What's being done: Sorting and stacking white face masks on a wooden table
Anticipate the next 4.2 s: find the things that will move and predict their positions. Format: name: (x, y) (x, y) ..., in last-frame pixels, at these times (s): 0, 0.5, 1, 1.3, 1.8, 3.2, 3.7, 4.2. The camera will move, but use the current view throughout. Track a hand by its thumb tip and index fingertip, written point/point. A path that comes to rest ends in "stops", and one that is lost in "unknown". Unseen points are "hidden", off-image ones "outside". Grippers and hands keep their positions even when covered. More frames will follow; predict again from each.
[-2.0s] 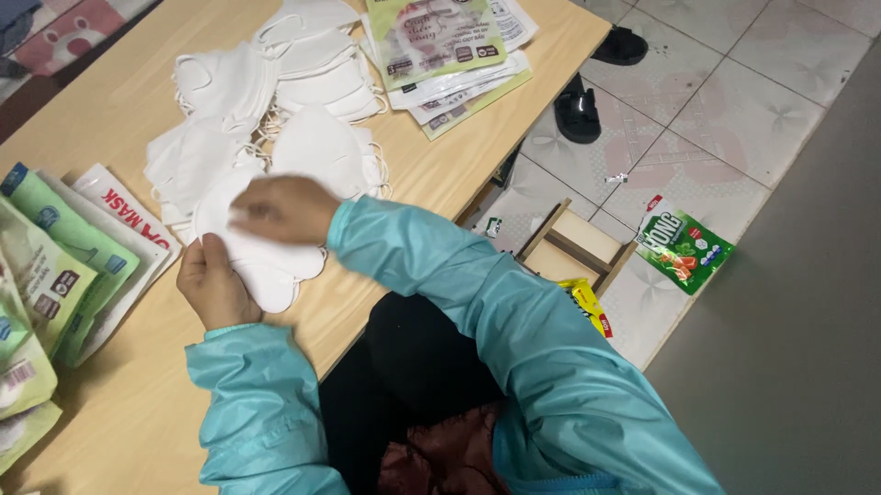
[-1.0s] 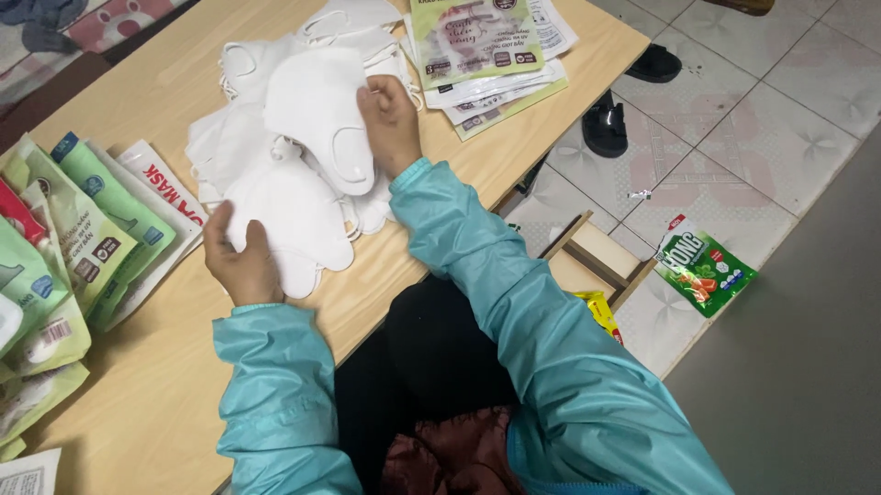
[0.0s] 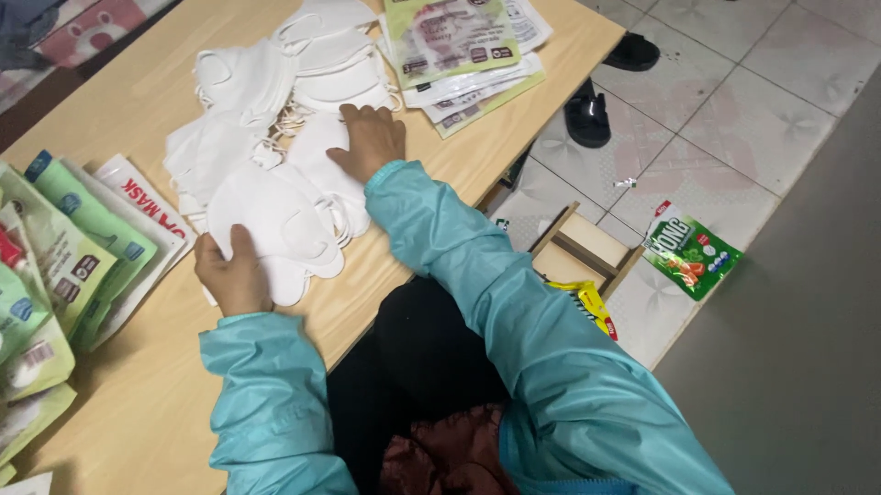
white face mask: (325, 158) (321, 156) (284, 169) (279, 206) (277, 209) hidden hidden hidden
white face mask: hidden hidden hidden hidden hidden (339, 189) (339, 182) (331, 167)
left hand: (235, 229)/(232, 230) (237, 226)/(236, 230) (209, 217)/(233, 204) (248, 223)/(244, 221) (246, 227)/(236, 222) (240, 232)/(188, 220) (245, 239)/(173, 227) (251, 237)/(242, 224)
right hand: (333, 152)/(343, 110) (331, 133)/(334, 126) (296, 132)/(299, 120) (280, 153)/(281, 142) (339, 158)/(343, 125) (326, 148)/(338, 128) (336, 159)/(353, 127) (338, 132)/(337, 120)

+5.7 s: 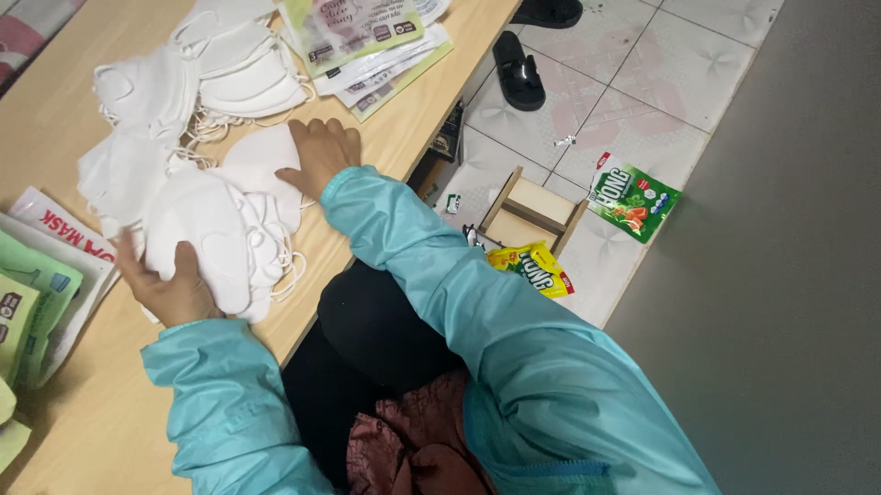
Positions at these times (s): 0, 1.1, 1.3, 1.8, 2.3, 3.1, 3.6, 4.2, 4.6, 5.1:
stack of white face masks: (209, 247) (190, 237) (133, 251) (119, 272) (159, 271) (201, 281) (169, 265) stops
small bunch of white face masks: hidden hidden (247, 218) (222, 231) (235, 161) (231, 143) stops
white face mask: hidden hidden hidden hidden (215, 145) (189, 246) (150, 247) hidden hidden hidden
left hand: (182, 247)/(124, 229) (137, 244)/(134, 239) (79, 278)/(84, 255) (68, 303)/(76, 283) (105, 281)/(105, 270) (132, 261)/(145, 253) (117, 271)/(106, 272) (127, 266)/(117, 269) (134, 271)/(123, 270) (122, 272)/(113, 272)
right hand: (277, 174)/(296, 134) (226, 172)/(221, 148) (224, 183)/(236, 153) (210, 234)/(192, 170) (248, 153)/(243, 107) (186, 200)/(178, 187) (233, 199)/(220, 162) (190, 189)/(177, 178) (167, 256)/(164, 247) (228, 216)/(217, 192)

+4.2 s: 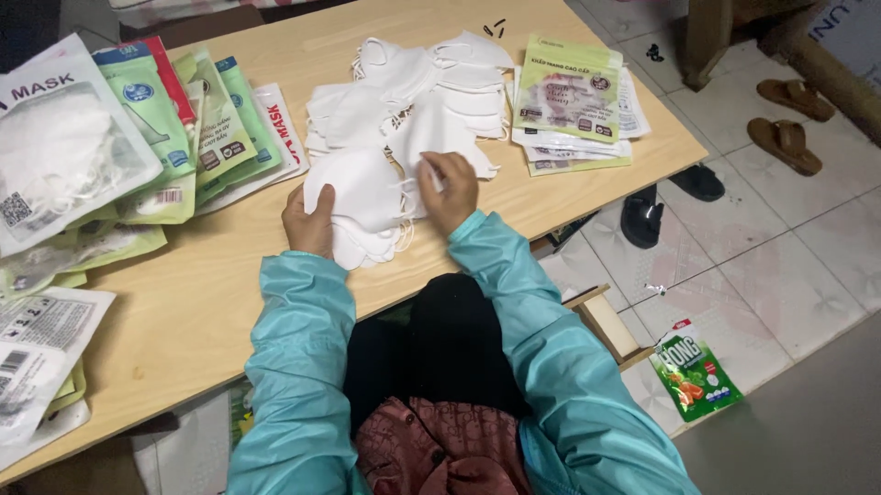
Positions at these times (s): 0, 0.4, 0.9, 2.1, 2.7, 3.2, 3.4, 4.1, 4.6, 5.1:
stack of white face masks: (355, 202) (351, 203) (346, 202) (356, 214) (363, 204) (365, 203) (363, 218) (332, 193) (331, 184) (314, 184)
white face mask: hidden hidden hidden (423, 145) (425, 151) (437, 143) (390, 171) (319, 179) (318, 167) hidden
white face mask: hidden hidden hidden hidden hidden hidden hidden (426, 165) (430, 129) (305, 177)
left hand: (333, 187)/(320, 184) (332, 193)/(320, 187) (322, 188)/(311, 184) (325, 191)/(322, 178) (331, 193)/(328, 199) (333, 192)/(331, 193) (333, 192)/(334, 196) (291, 179)/(292, 166) (298, 185)/(283, 176) (295, 176)/(258, 172)
right hand: (421, 164)/(421, 152) (374, 198)/(373, 191) (409, 194)/(412, 174) (387, 187)/(383, 180) (441, 161)/(481, 120) (487, 123)/(493, 118) (435, 129)/(438, 122) (434, 154)/(466, 112) (464, 103)/(466, 96) (393, 154)/(402, 127)

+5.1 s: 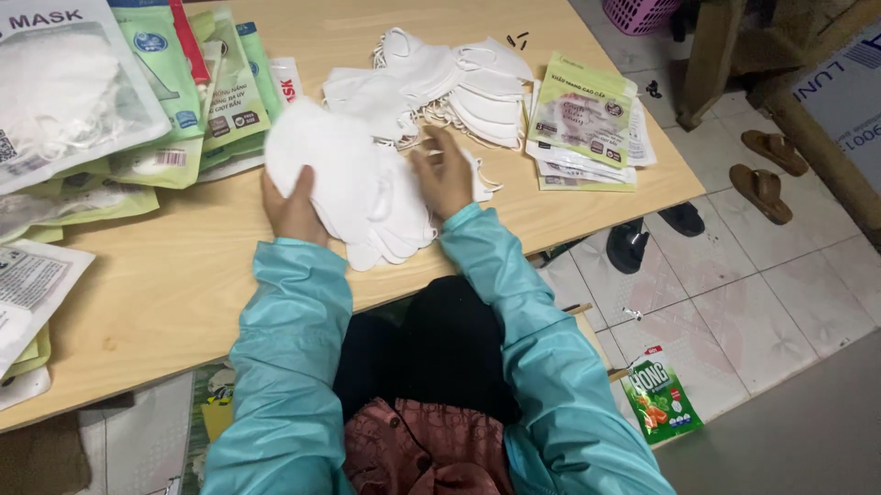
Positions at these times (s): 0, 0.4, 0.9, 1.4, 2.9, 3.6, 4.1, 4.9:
stack of white face masks: (328, 170) (305, 166) (324, 169) (334, 180) (366, 170) (376, 180) stops
white face mask: (319, 162) (298, 162) (319, 167) (328, 175) hidden hidden hidden hidden
small bunch of white face masks: (402, 213) (395, 209) (428, 201) (456, 161) (532, 134) stops
left hand: (311, 159)/(271, 150) (286, 161)/(278, 149) (309, 162)/(294, 150) (315, 174)/(278, 147) (344, 151)/(313, 121) (350, 164)/(349, 151) (349, 166)/(348, 153) (351, 159)/(349, 155)
right hand: (412, 151)/(424, 126) (390, 183)/(414, 148) (424, 182)/(434, 131) (475, 120)/(479, 112) (442, 115)/(448, 102) (495, 123)/(497, 120) (473, 146)/(475, 129) (470, 112)/(481, 98)

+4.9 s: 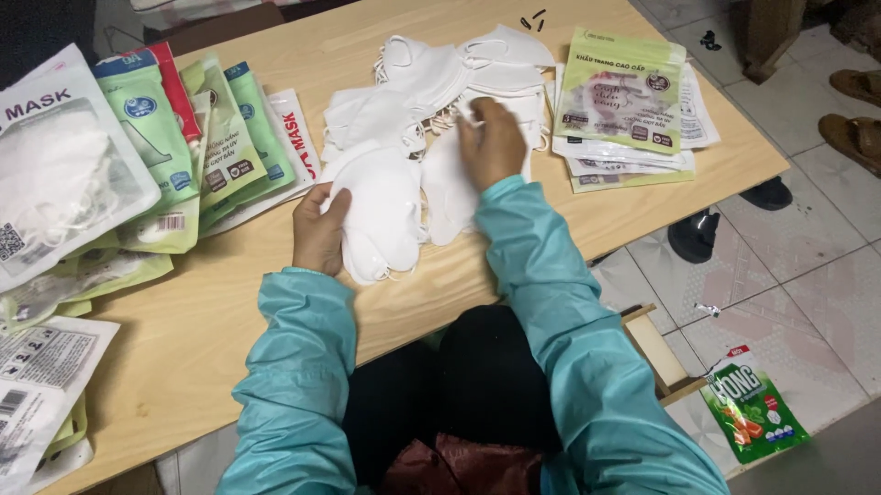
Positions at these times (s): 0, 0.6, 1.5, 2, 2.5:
right hand: (461, 121)/(471, 103) (462, 169)/(474, 143) (468, 134)/(484, 111) (475, 150)/(488, 124) (475, 149)/(485, 126)

